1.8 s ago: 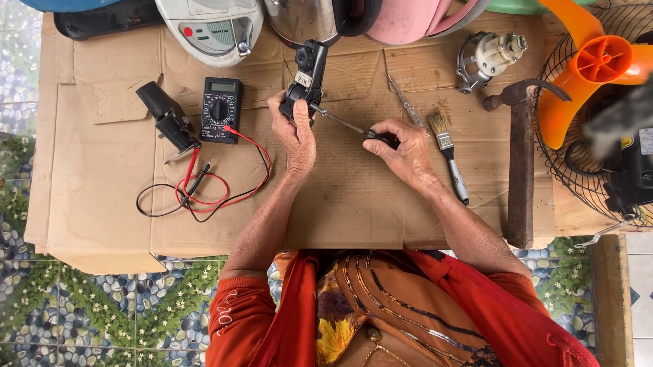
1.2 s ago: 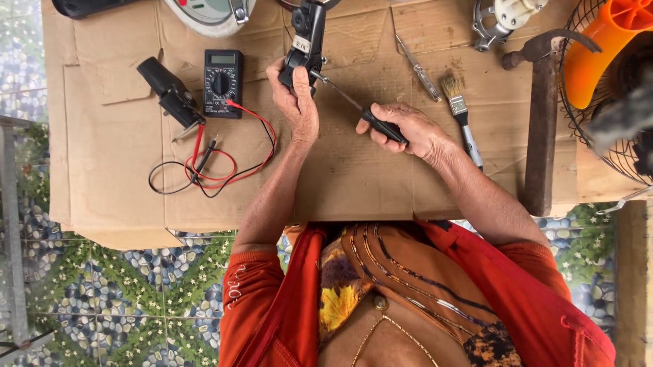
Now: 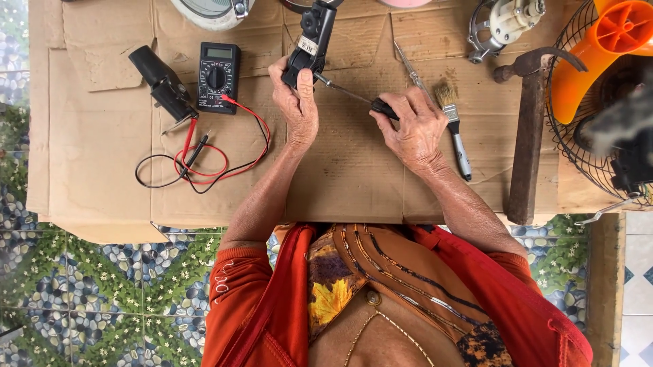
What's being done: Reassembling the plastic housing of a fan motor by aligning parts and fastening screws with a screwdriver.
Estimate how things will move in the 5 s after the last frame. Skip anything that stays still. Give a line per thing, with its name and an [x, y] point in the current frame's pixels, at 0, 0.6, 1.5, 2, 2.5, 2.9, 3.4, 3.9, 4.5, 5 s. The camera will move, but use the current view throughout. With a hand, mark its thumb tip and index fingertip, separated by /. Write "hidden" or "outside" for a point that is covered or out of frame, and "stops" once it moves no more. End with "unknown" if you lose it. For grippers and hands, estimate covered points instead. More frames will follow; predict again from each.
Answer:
black-handled screwdriver: [373, 104] [366, 111] [372, 106] [375, 98] [363, 119] [367, 119] [373, 107] [368, 110] [363, 119] [366, 115]
right hand: [377, 111]/[383, 97] [366, 120]/[366, 118] [369, 119]/[377, 111] [367, 106]/[379, 98] [371, 112]/[364, 130] [375, 109]/[371, 130] [371, 113]/[378, 105] [362, 118]/[368, 115] [373, 108]/[368, 129] [375, 110]/[370, 125]

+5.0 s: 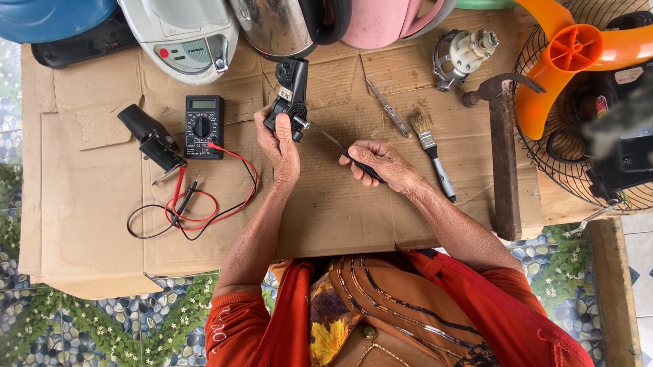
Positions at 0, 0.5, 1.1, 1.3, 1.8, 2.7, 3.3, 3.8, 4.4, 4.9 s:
black plastic fan neck housing: [289, 96] [287, 97] [290, 101] [290, 99] [294, 99] [300, 109] [292, 105] [323, 119] [319, 113] [315, 114]
black-handled screwdriver: [347, 152] [347, 157] [350, 149] [351, 146] [356, 144] [359, 145] [374, 125] [353, 128] [353, 133] [344, 137]
silver metal bolt: [302, 121] [303, 123] [304, 126] [305, 124] [311, 124] [308, 137] [307, 126] [334, 139] stops
left hand: [282, 115]/[282, 110] [282, 115]/[275, 107] [284, 118]/[277, 111] [289, 120]/[280, 112] [296, 118]/[282, 112] [294, 124]/[290, 131] [288, 120]/[286, 123] [337, 141]/[310, 132] [326, 133]/[310, 129] [323, 135]/[308, 132]
right hand: [354, 147]/[351, 161] [354, 150]/[352, 164] [352, 152]/[352, 150] [352, 152]/[353, 151] [357, 150]/[359, 147] [361, 149]/[361, 135] [370, 132]/[365, 134] [342, 136]/[348, 150] [343, 138]/[349, 134] [341, 142]/[341, 130]

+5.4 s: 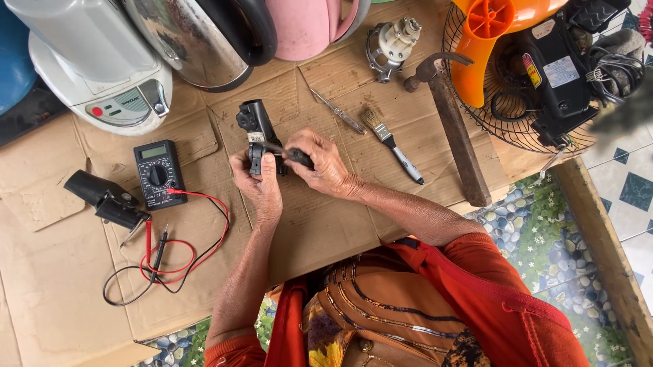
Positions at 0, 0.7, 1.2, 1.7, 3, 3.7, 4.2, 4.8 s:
black plastic fan neck housing: [260, 136] [256, 135] [258, 135] [258, 135] [261, 137] [244, 137] [249, 137] [237, 139]
black-handled screwdriver: [289, 153] [288, 143] [294, 139] [298, 146] [293, 160] [358, 115] [372, 97] [346, 135]
silver metal bolt: [280, 152] [278, 152] [278, 153] [279, 153] hidden hidden [320, 160] [320, 160]
left hand: [269, 156]/[258, 157] [269, 154]/[255, 154] [272, 155]/[257, 153] [270, 153]/[258, 154] [270, 154]/[260, 158] [251, 152]/[247, 159] [253, 156]/[249, 158] [243, 149]/[240, 157]
right hand: [287, 157]/[287, 149] [283, 154]/[288, 147] [289, 151]/[294, 149] [288, 151]/[291, 144] [287, 164]/[285, 154] [354, 120]/[358, 116] [361, 106]/[366, 96] [345, 142]/[344, 124]

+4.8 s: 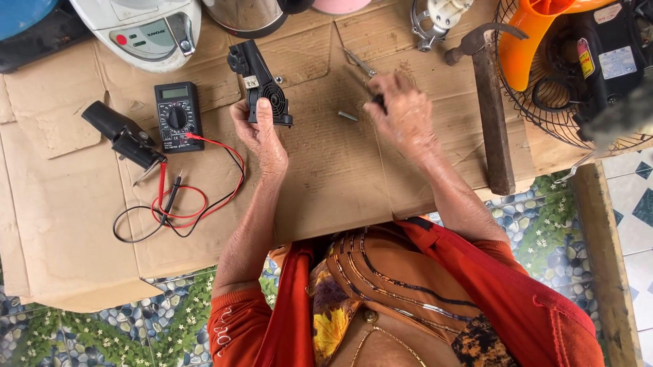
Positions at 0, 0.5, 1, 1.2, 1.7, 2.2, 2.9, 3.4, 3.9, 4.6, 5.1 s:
black plastic fan neck housing: [260, 85] [283, 90] [286, 95] [285, 91] [303, 93] [310, 84] [309, 82] [312, 93] [304, 95] [301, 86] [280, 93]
black-handled screwdriver: [375, 97] [383, 92] [371, 99] [375, 101] [387, 110] stops
left hand: [265, 97]/[261, 105] [269, 104]/[272, 100] [268, 110]/[276, 103] [270, 109]/[274, 100] [311, 112]/[279, 100] [319, 121]/[278, 83] [320, 117]/[247, 78] [302, 111]/[288, 89] [285, 105]/[271, 78] [301, 112]/[276, 90] [293, 108]/[284, 96]
right hand: [371, 105]/[374, 85] [380, 99]/[386, 82] [368, 112]/[374, 96] [338, 108]/[335, 90] [323, 86]/[321, 59] [331, 81]/[334, 48] [339, 80]/[346, 43] [324, 114]/[323, 74] [320, 113]/[317, 75] [325, 87]/[319, 79] [303, 117]/[305, 90]

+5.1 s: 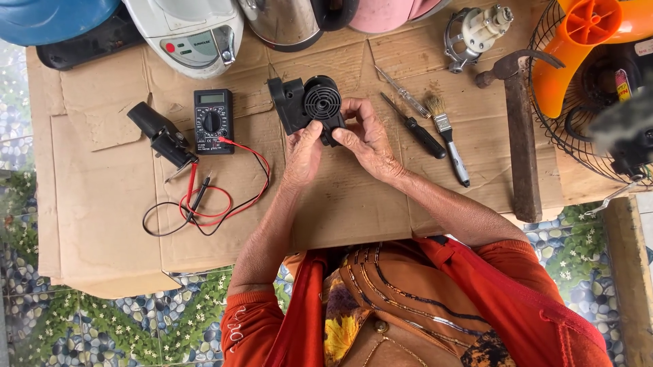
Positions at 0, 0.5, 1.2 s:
black plastic fan neck housing: [312, 106] [328, 110] [329, 114]
left hand: [323, 121]/[315, 108] [329, 129]/[340, 114] [331, 131]/[332, 122]
right hand: [331, 129]/[335, 105] [378, 89]/[369, 75] [322, 91]/[317, 78]

